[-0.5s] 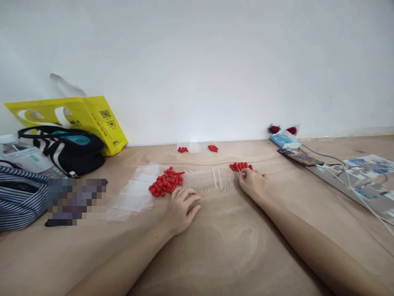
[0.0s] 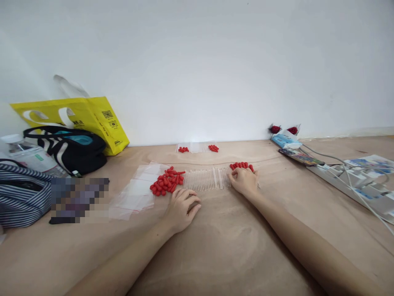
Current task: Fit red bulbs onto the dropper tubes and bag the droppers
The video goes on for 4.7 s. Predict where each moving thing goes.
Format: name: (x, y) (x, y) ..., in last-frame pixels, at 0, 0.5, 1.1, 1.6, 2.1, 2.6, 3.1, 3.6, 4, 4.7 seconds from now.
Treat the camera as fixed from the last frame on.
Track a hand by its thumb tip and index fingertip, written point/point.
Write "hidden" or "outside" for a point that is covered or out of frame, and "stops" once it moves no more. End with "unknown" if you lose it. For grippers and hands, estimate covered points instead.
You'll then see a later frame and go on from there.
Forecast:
red rubber bulb: (182, 173) (181, 173) (181, 163) (200, 201) (200, 200) (198, 203) (202, 210) (200, 206) (201, 207) (232, 166)
clear glass dropper tube: hidden hidden (229, 176) (218, 193) (210, 199) (208, 203) (211, 209) (211, 204) (210, 206) (235, 172)
left hand: (199, 205)/(200, 204) (180, 173)/(181, 175) (182, 167)/(184, 168) (201, 202)/(204, 202) (201, 201)/(204, 201) (202, 202)/(203, 205) (205, 210)/(206, 213) (204, 209)/(206, 207) (204, 208)/(205, 211) (195, 201)/(196, 188)
right hand: (231, 173)/(234, 176) (230, 174)/(232, 178) (232, 173)/(232, 178) (225, 195)/(221, 194) (217, 203)/(213, 203) (216, 207)/(210, 204) (215, 208)/(211, 210) (216, 205)/(211, 205) (215, 208)/(209, 206) (237, 174)/(237, 173)

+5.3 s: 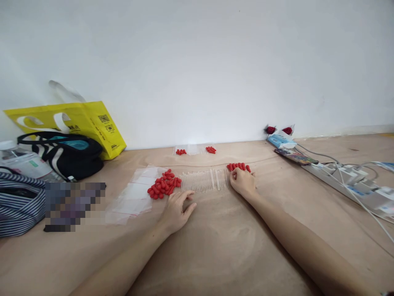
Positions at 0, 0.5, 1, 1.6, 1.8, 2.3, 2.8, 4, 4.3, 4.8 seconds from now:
red rubber bulb: hidden hidden (177, 180) (192, 191) (194, 207) (200, 204) (196, 205) (199, 209) (198, 211) (223, 167)
clear glass dropper tube: hidden (224, 177) (222, 182) (222, 193) (217, 196) (210, 204) (207, 205) (208, 208) (208, 211) (228, 174)
left hand: (193, 204)/(195, 195) (190, 200)/(187, 204) (183, 179)/(177, 182) (189, 192)/(186, 193) (191, 208)/(190, 207) (200, 205)/(204, 205) (200, 204)/(201, 207) (202, 210)/(204, 210) (200, 212)/(203, 213) (192, 202)/(191, 187)
right hand: (233, 175)/(233, 176) (229, 176)/(230, 178) (228, 185)/(229, 188) (229, 195)/(228, 197) (226, 199)/(221, 195) (219, 206)/(215, 207) (216, 211)/(210, 210) (212, 207)/(209, 211) (214, 210)/(212, 211) (229, 176)/(229, 176)

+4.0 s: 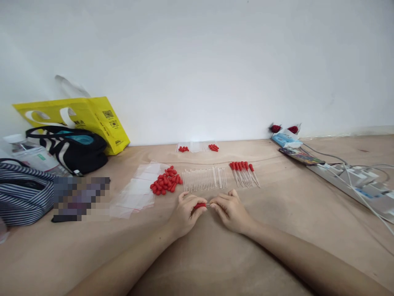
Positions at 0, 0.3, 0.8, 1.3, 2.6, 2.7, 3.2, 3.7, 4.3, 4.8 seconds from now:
red rubber bulb: (201, 206) (200, 208) (225, 165) (229, 167) stops
clear glass dropper tube: (210, 205) (210, 208) (230, 172) (232, 173) hidden hidden (235, 177) stops
red rubber bulb: hidden hidden hidden hidden (161, 183) (161, 183) (162, 183) (199, 204) (201, 198) (198, 201)
clear glass dropper tube: hidden hidden hidden hidden (226, 184) (227, 188) (221, 188) (217, 196) (211, 198) (209, 203)
left hand: (204, 207)/(206, 207) (201, 208)/(204, 210) (194, 198)/(192, 184) (196, 201)/(199, 197) (169, 182)/(165, 180) (168, 180)/(165, 181) (171, 180)/(170, 175) (199, 207)/(202, 197) (202, 200)/(204, 200) (202, 202)/(205, 203)
right hand: (213, 204)/(210, 208) (215, 207)/(213, 208) (232, 174)/(231, 174) (233, 175)/(232, 176) (227, 185)/(230, 188) (229, 189)/(232, 193) (230, 193)/(225, 193) (225, 198)/(219, 197) (219, 203)/(213, 202) (217, 208)/(210, 207)

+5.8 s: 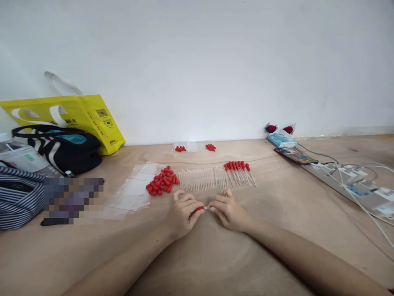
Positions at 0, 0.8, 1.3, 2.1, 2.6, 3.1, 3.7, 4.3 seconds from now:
red rubber bulb: (199, 209) (226, 165) stops
clear glass dropper tube: (207, 208) (229, 171) (230, 173) (232, 176) stops
red rubber bulb: hidden hidden hidden (163, 184) (196, 203) (200, 202) (197, 195) (198, 203)
clear glass dropper tube: hidden hidden (224, 178) (213, 196) (211, 201) (210, 202) (207, 196) (207, 203)
left hand: (203, 208)/(204, 210) (189, 199)/(190, 199) (183, 193)/(181, 192) (170, 182)/(163, 187) (190, 204)/(190, 203) (198, 203)/(201, 203) (195, 198)/(201, 195) (199, 202)/(201, 206)
right hand: (212, 208)/(208, 210) (232, 173)/(231, 173) (228, 175)/(229, 179) (222, 195)/(222, 196) (219, 204)/(217, 198) (218, 202)/(215, 203) (215, 199)/(215, 202) (214, 204)/(212, 207)

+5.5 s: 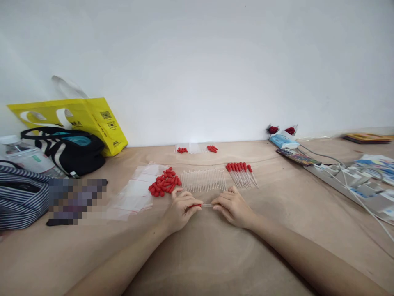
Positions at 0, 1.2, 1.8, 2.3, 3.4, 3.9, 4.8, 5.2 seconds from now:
red rubber bulb: (197, 206) (225, 168) (221, 168) stops
clear glass dropper tube: (207, 206) (228, 175) (227, 177) stops
red rubber bulb: hidden (161, 181) (169, 181) (197, 205) (199, 199) (199, 203) (198, 203) (214, 173)
clear glass dropper tube: hidden hidden (222, 179) (214, 202) (210, 200) (209, 204) (209, 202) (222, 181)
left hand: (203, 208)/(204, 207) (173, 190)/(169, 185) (179, 188)/(176, 190) (195, 207)/(195, 204) (201, 201)/(204, 199) (202, 203)/(204, 205) (203, 205)/(205, 205) (195, 202)/(194, 184)
right hand: (213, 207)/(212, 208) (226, 177)/(228, 182) (226, 177)/(229, 182) (222, 203)/(225, 204) (215, 204)/(214, 205) (218, 205)/(213, 208) (214, 204)/(211, 204) (226, 186)/(224, 185)

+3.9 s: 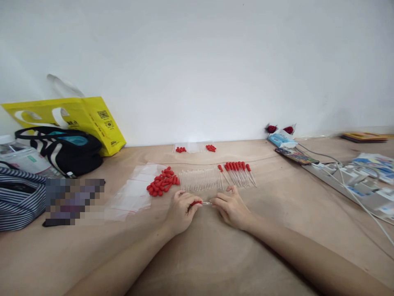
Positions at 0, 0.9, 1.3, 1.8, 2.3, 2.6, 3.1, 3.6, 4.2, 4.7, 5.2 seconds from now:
red rubber bulb: (197, 202) (196, 203) (212, 172) (224, 167) stops
clear glass dropper tube: (207, 203) (207, 202) (220, 181) (227, 174) hidden hidden hidden (229, 177) stops
red rubber bulb: hidden hidden hidden hidden (164, 186) (164, 184) (166, 184) (194, 203) (201, 201) (198, 200) (199, 208)
clear glass dropper tube: hidden hidden hidden hidden hidden (218, 179) (217, 180) (212, 204) (210, 199) (209, 203) (210, 208)
left hand: (200, 202)/(202, 205) (201, 204)/(203, 205) (193, 201)/(193, 183) (180, 192)/(180, 186) (172, 188)/(166, 183) (169, 187)/(166, 188) (172, 187)/(170, 191) (195, 204)/(198, 199) (200, 202)/(204, 200) (201, 201)/(203, 202) (204, 209)/(204, 211)
right hand: (217, 204)/(211, 207) (212, 204)/(209, 203) (225, 186)/(222, 184) (228, 174)/(229, 176) (220, 178)/(223, 183) (222, 178)/(225, 183) (221, 184)/(223, 186) (219, 205)/(219, 200) (217, 200)/(218, 202) (215, 206)/(215, 209) (216, 207)/(214, 210)

